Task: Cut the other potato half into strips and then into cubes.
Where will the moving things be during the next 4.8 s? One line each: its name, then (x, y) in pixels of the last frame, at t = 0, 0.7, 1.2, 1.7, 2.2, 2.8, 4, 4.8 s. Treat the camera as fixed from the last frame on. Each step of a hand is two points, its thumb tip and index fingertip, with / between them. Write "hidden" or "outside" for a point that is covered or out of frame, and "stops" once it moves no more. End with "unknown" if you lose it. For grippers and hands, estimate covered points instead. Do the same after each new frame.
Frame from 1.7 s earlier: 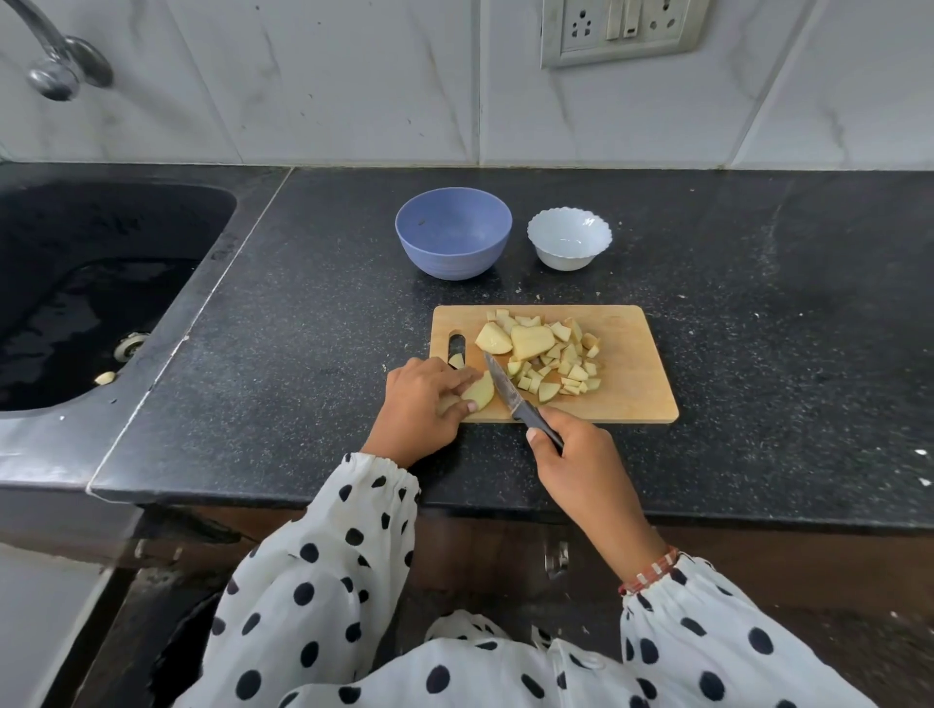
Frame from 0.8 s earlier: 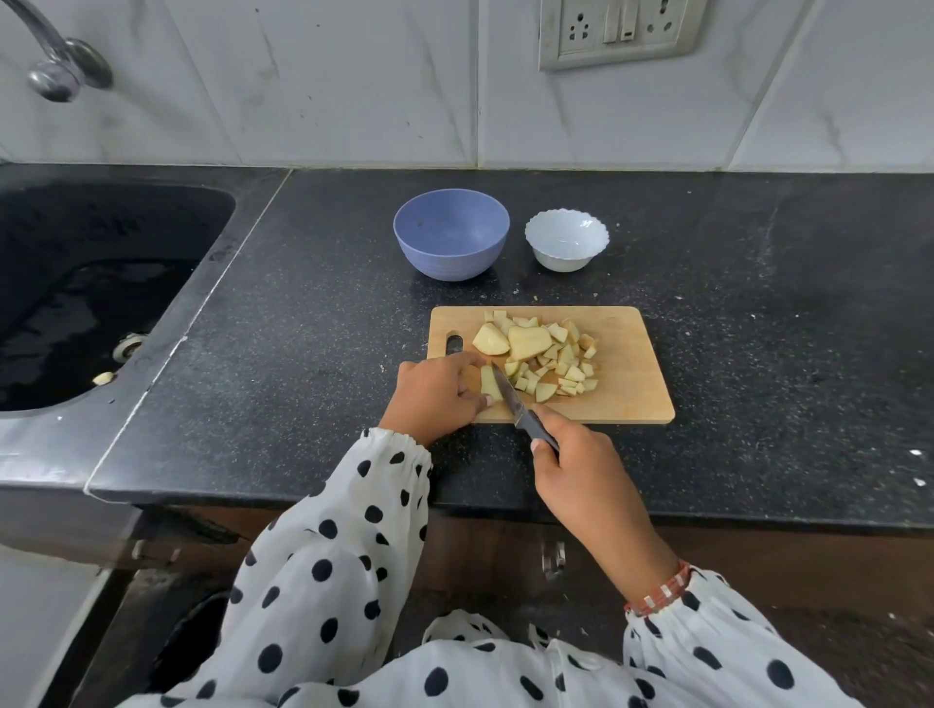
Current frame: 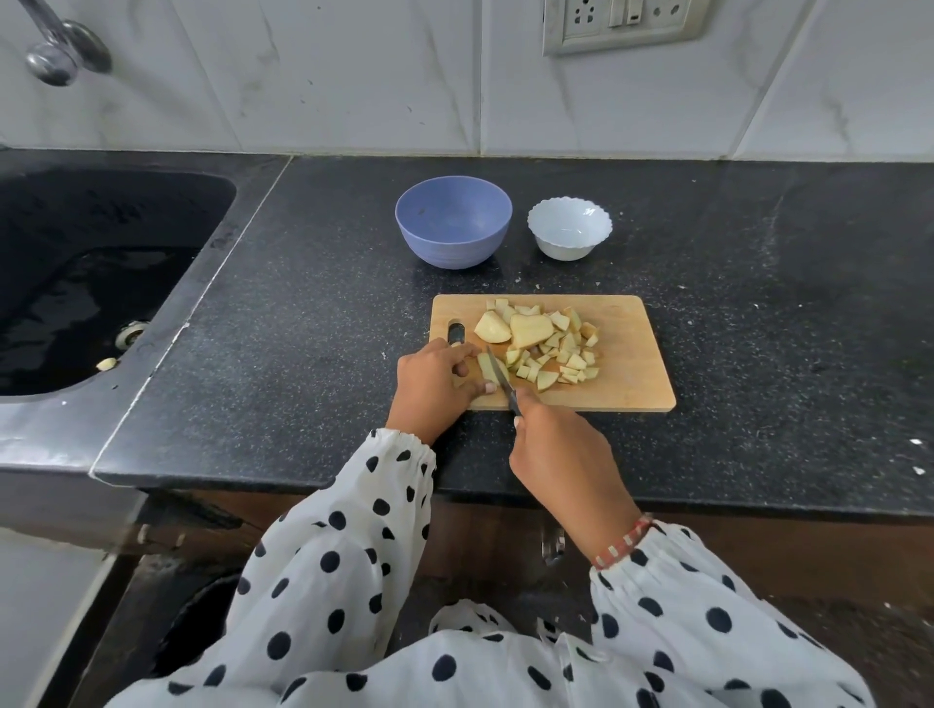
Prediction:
black-handled knife: (512, 400) (532, 419) (550, 421) (519, 400) (506, 406) (517, 403) (520, 405) (550, 384)
peeled potato slice: (489, 369) (485, 370) (481, 365) (475, 370) (469, 374) (468, 374) (454, 381) (496, 375)
left hand: (496, 378)/(482, 344) (485, 377)/(479, 343) (491, 367)/(473, 346) (463, 374)/(473, 350) (455, 381)/(468, 362) (457, 381)/(466, 366) (473, 376)/(466, 350) (504, 385)/(493, 375)
right hand: (519, 410)/(517, 362) (547, 429)/(543, 378) (565, 438)/(544, 418) (530, 410)/(532, 375) (514, 409)/(516, 368) (528, 421)/(524, 368) (530, 414)/(530, 379) (557, 402)/(553, 369)

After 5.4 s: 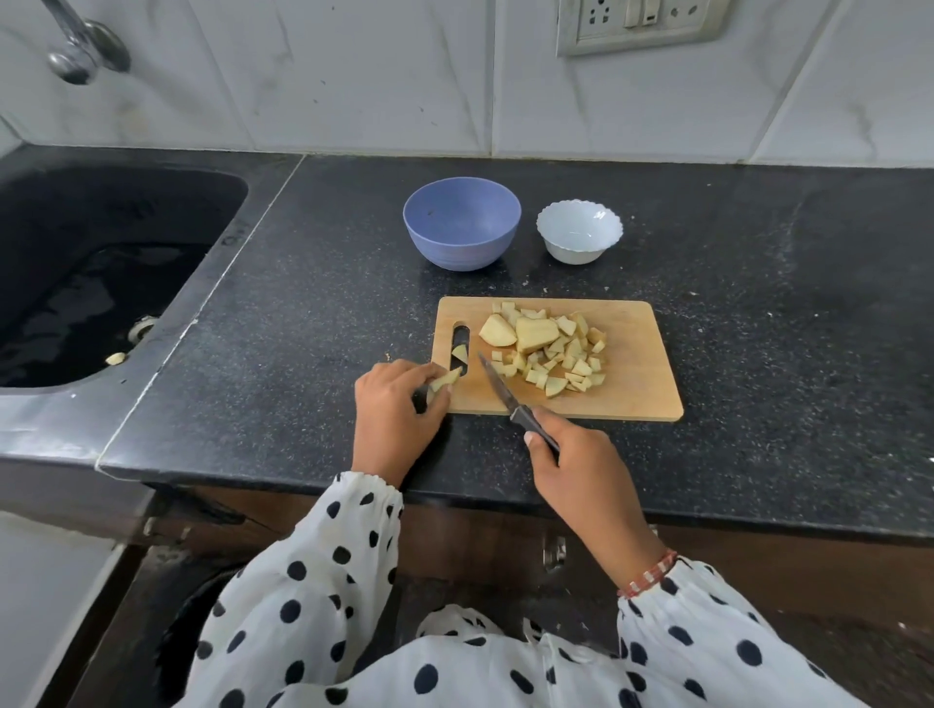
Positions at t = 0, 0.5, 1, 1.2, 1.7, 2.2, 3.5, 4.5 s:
black-handled knife: (518, 412) (507, 419) (516, 418) (510, 419) (504, 421) (515, 422) (547, 397) (568, 354)
peeled potato slice: (444, 380) (465, 389) (462, 389) (463, 386) (458, 390) (447, 396) (497, 376) hidden
left hand: (448, 383)/(442, 376) (472, 391)/(469, 380) (469, 393)/(465, 380) (479, 392)/(467, 373) (473, 393)/(470, 374) (465, 394)/(468, 371) (503, 385)/(492, 379) (514, 340)/(507, 316)
right hand: (528, 420)/(529, 383) (515, 423)/(519, 382) (525, 442)/(523, 394) (520, 421)/(522, 377) (513, 433)/(512, 384) (526, 431)/(523, 386) (557, 408)/(557, 377) (578, 367)/(581, 338)

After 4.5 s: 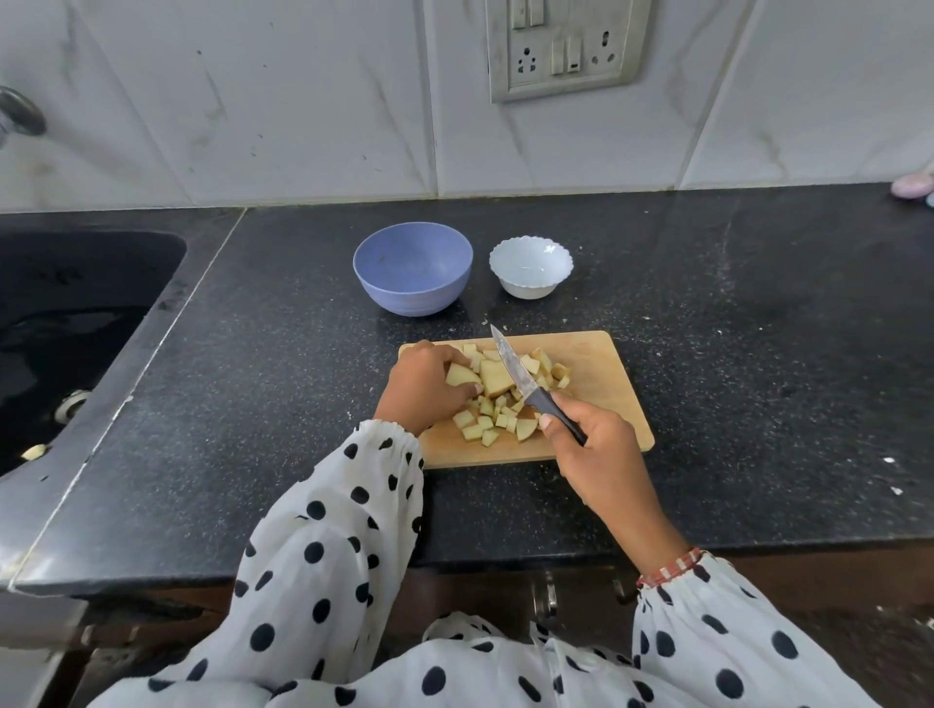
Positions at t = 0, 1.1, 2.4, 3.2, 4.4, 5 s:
black-handled knife: (534, 396) (513, 451) (500, 439) (487, 458) (477, 435) (469, 437)
peeled potato chunk: (461, 375) (450, 411) (445, 432) (451, 418) stops
left hand: (479, 383)/(469, 359) (441, 386)/(440, 384) (447, 440)/(440, 396) (446, 424)/(443, 382) (453, 429)/(443, 389) (451, 425)/(445, 392)
right hand: (547, 410)/(546, 377) (529, 460)/(529, 424) (508, 455)/(503, 442) (493, 469)/(486, 464) (480, 443)/(482, 410) (476, 456)/(473, 414)

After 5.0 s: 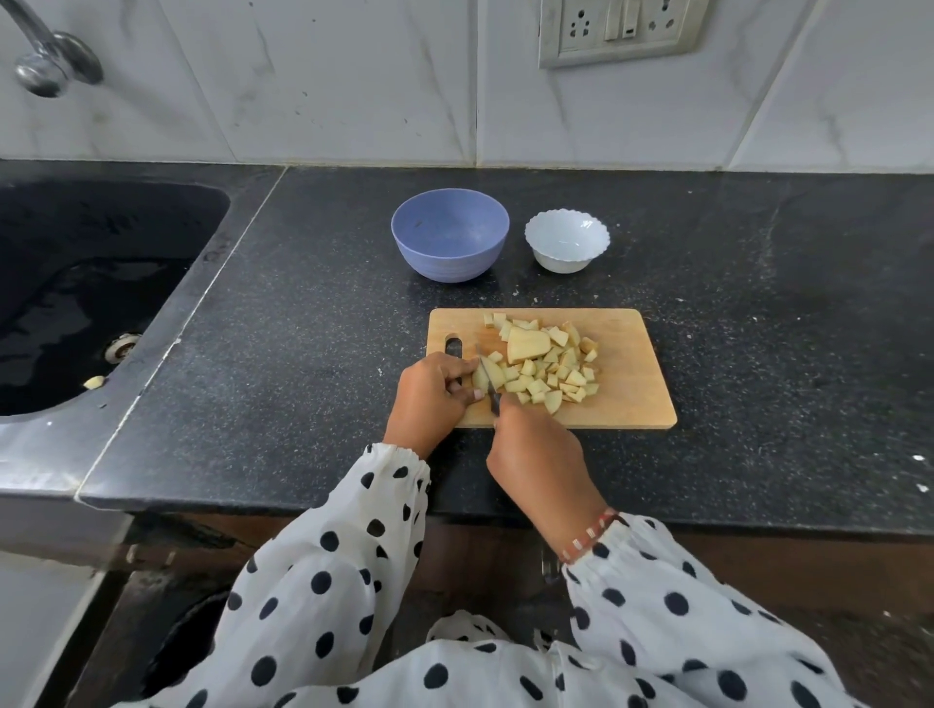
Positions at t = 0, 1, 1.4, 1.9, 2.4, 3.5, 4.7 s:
black-handled knife: (495, 400) (511, 423) (520, 421) (511, 415) (503, 417) stops
peeled potato chunk: (483, 377) (479, 372) (471, 381) stops
left hand: (478, 389)/(473, 357) (485, 369)/(471, 351) (463, 386)/(468, 369) (460, 384)/(461, 371) (461, 388)/(463, 376) (462, 389)/(460, 378) (473, 392)/(465, 375)
right hand: (500, 417)/(500, 379) (520, 431)/(520, 388) (526, 423)/(525, 389) (517, 416)/(516, 381) (509, 420)/(509, 380) (503, 426)/(506, 382) (506, 436)/(508, 385)

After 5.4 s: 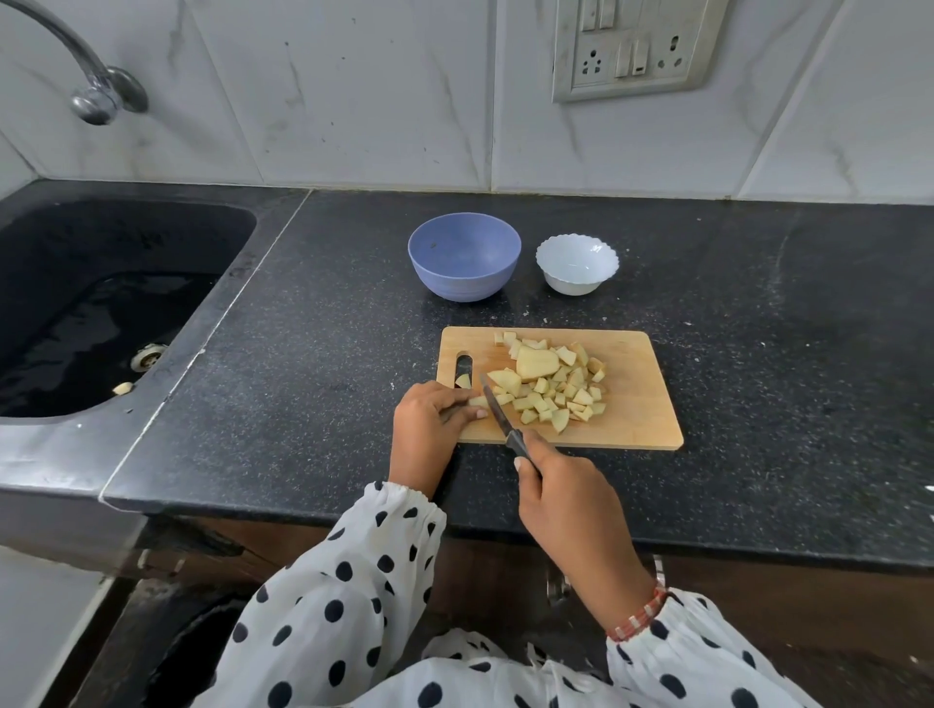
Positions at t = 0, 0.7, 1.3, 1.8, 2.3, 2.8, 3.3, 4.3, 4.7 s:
black-handled knife: (512, 435) (502, 441) (520, 436) (508, 440) (505, 443) (516, 444) (556, 412) (560, 403) (551, 411)
peeled potato chunk: (479, 401) (477, 403) (478, 402) (477, 403) (477, 402) (474, 404) (517, 414) hidden hidden
small potato wedge: (505, 380) (505, 380) (505, 380) (505, 380) (505, 380) (505, 380) (505, 380) (509, 380) (476, 353)
left hand: (481, 409)/(474, 391) (475, 409)/(472, 397) (477, 405)/(472, 397) (478, 408)/(472, 396) (479, 406)/(474, 398) (475, 412)/(474, 406) (517, 423)/(513, 410) (493, 377)/(514, 357) (462, 354)/(474, 338)
right hand: (520, 437)/(523, 395) (510, 451)/(512, 405) (528, 442)/(531, 397) (515, 448)/(516, 402) (517, 460)/(511, 406) (554, 517)/(535, 456) (559, 424)/(563, 394) (564, 417)/(568, 388) (556, 422)/(561, 391)

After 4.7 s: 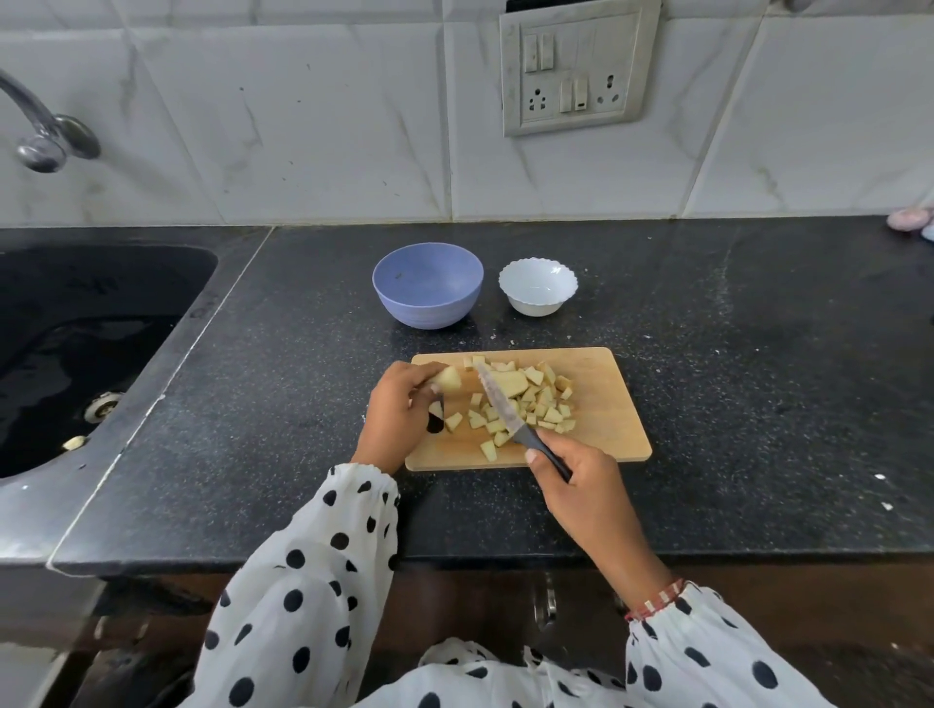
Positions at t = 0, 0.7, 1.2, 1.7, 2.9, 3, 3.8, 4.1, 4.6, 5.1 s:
black-handled knife: (522, 432) (503, 450) (495, 450) (497, 447) (489, 450) (492, 450) (490, 452) (488, 455) (490, 468) (507, 461)
small potato wedge: (447, 380) (444, 421) (454, 430) (461, 428) (459, 429) (464, 428) (464, 427) (465, 429) (462, 431) (455, 436)
left hand: (432, 381)/(443, 364) (443, 424)/(438, 398) (438, 421)/(450, 417) (461, 431)/(455, 422) (459, 437)/(451, 411) (459, 439)/(453, 414) (468, 446)/(454, 416) (469, 445)/(456, 418) (468, 437)/(451, 416) (442, 441)/(455, 421)
right hand: (528, 443)/(531, 411) (512, 453)/(515, 418) (501, 455)/(501, 422) (505, 453)/(505, 427) (495, 458)/(497, 424) (497, 454)/(497, 423) (495, 459)/(497, 417) (492, 458)/(494, 419) (499, 482)/(493, 430) (515, 465)/(507, 421)

